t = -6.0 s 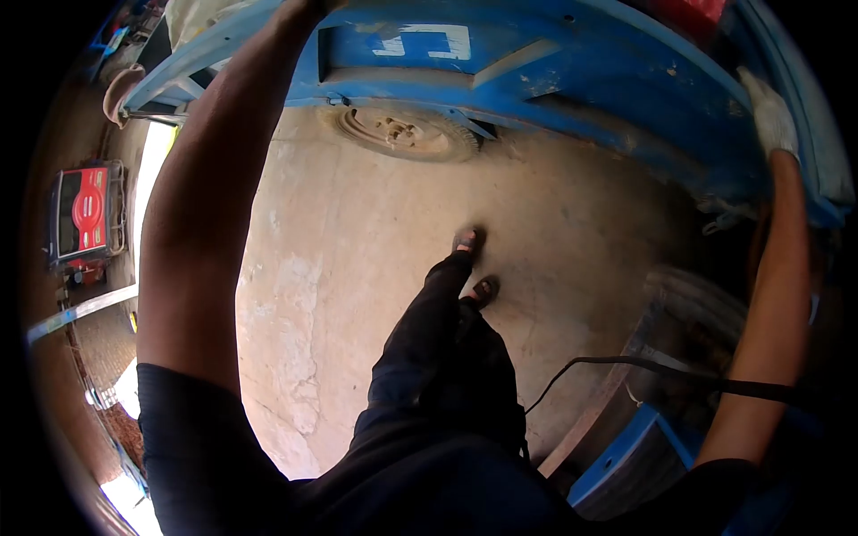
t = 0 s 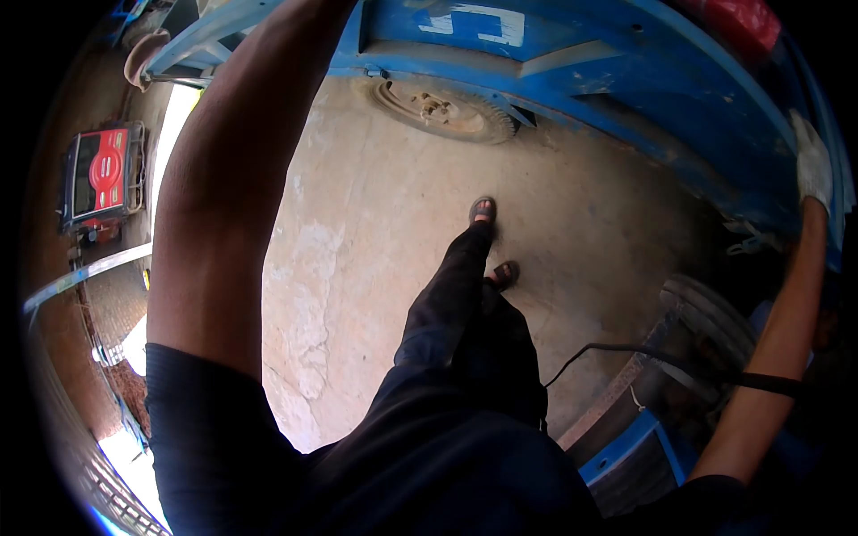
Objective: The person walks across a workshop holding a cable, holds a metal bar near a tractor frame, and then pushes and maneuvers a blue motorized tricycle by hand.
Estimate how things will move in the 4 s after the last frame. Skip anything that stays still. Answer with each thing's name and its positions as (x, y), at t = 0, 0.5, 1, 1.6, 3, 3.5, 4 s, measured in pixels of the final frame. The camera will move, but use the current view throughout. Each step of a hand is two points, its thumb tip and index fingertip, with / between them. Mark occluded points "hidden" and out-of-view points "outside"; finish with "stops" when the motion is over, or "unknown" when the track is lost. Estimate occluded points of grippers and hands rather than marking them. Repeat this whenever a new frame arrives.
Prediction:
blue motorized cargo tricycle: hidden hidden (633, 91) (647, 105) (462, 82) (448, 68) (663, 75)

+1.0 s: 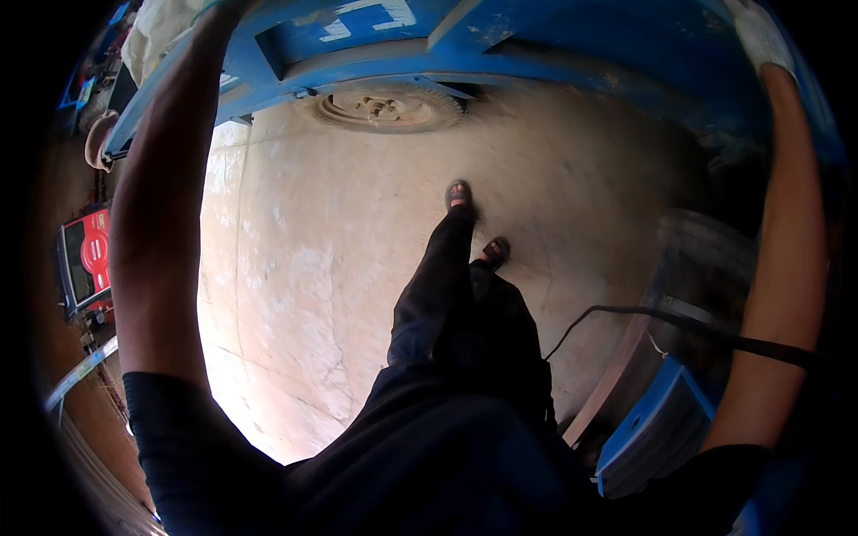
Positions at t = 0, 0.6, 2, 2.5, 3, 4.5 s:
blue motorized cargo tricycle: (523, 20) (538, 28) (335, 78) (331, 70) outside outside
right hand: outside/(732, 5) outside outside outside unknown

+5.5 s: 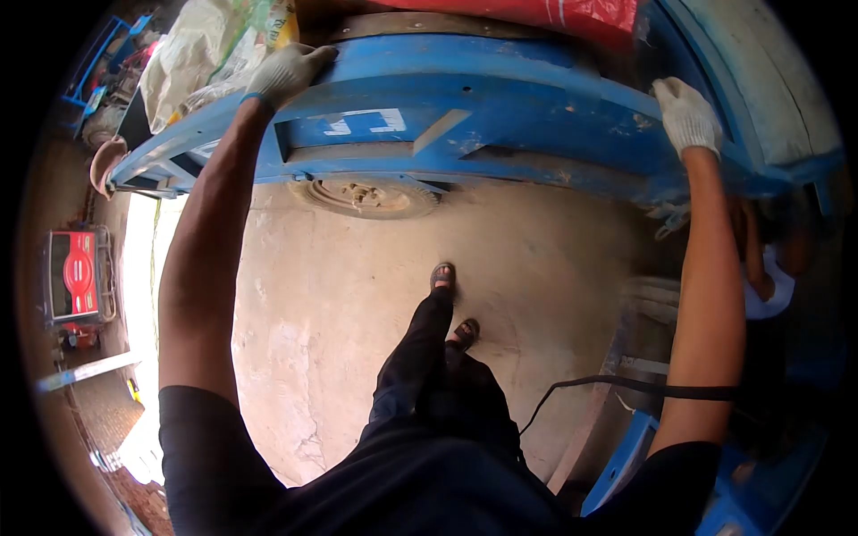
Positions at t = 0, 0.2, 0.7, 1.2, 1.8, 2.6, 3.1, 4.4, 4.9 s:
blue motorized cargo tricycle: (509, 87) (502, 73) (557, 76) (561, 77) (532, 75) (561, 78) (564, 78) (553, 74) (560, 81)
left hand: (334, 48)/(317, 69) (336, 49)/(318, 67) (326, 45)/(303, 68) (320, 49)/(304, 59) (310, 54)/(304, 62) (310, 58)/(306, 67) (314, 53)/(308, 64) (319, 60)/(317, 64) (321, 59)/(317, 66)

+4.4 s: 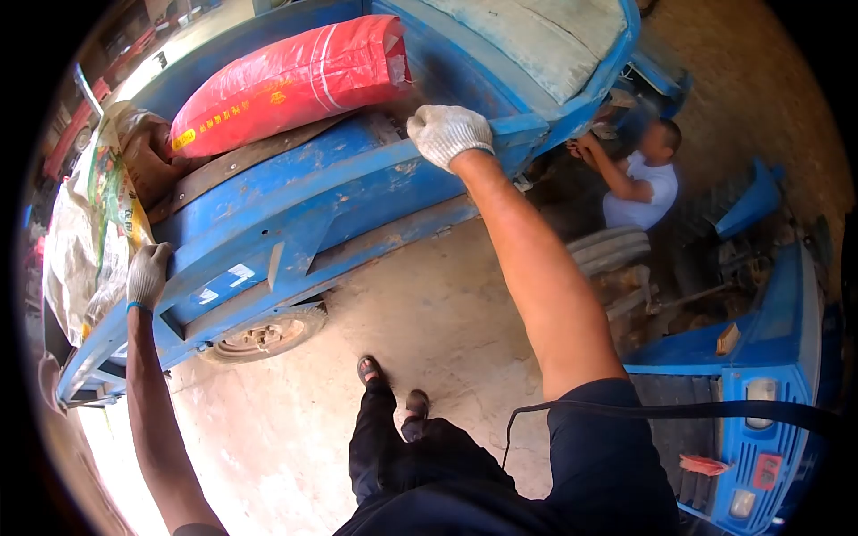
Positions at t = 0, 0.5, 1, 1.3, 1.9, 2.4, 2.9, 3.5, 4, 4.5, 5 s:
blue motorized cargo tricycle: (322, 174) (329, 176) (351, 167) (364, 159) (367, 158) (330, 178) (355, 156) (284, 204) (263, 217) (322, 187) (357, 165)
right hand: (417, 117)/(424, 124) (460, 107)/(475, 112) (469, 105)/(477, 112) (476, 103)/(480, 113) (474, 103)/(478, 112) (463, 104)/(475, 110) (471, 105)/(479, 111) (460, 105)/(471, 99) (468, 106)/(473, 106) (465, 108)/(470, 104) (472, 106)/(475, 109)

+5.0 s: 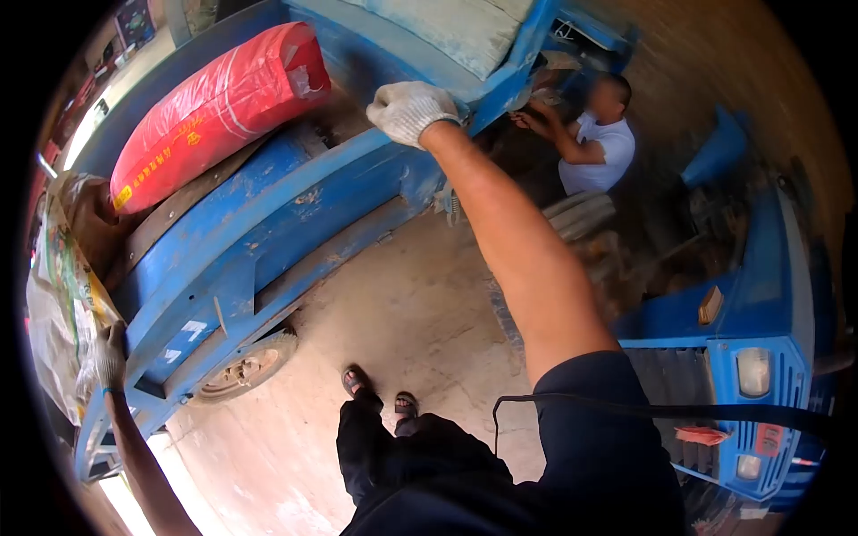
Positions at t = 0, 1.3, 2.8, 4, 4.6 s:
blue motorized cargo tricycle: (268, 198) (294, 179) stops

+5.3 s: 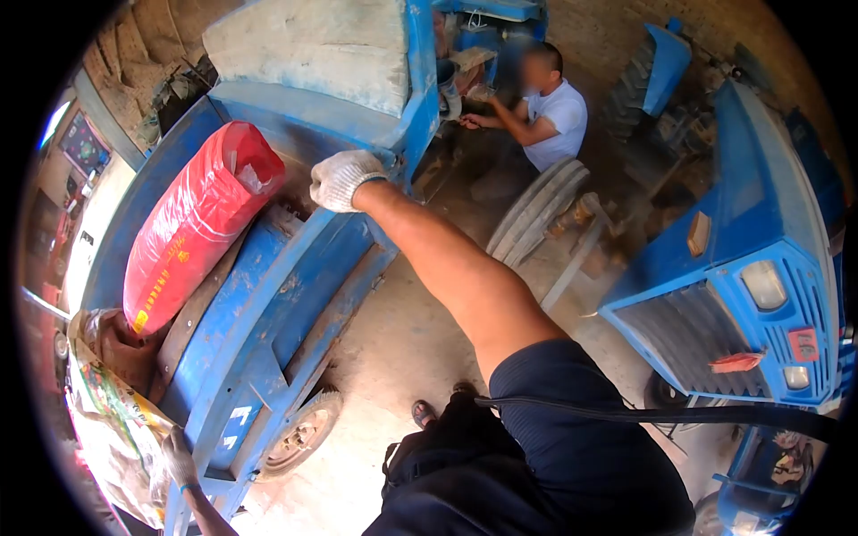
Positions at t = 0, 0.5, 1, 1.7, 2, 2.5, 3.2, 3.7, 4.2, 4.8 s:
left hand: (171, 428)/(179, 434) (181, 395)/(189, 407) (182, 384)/(191, 400) (181, 383)/(190, 404) (182, 384)/(190, 402) (183, 384)/(190, 402) (184, 384)/(191, 404) (186, 389)/(191, 400) stops

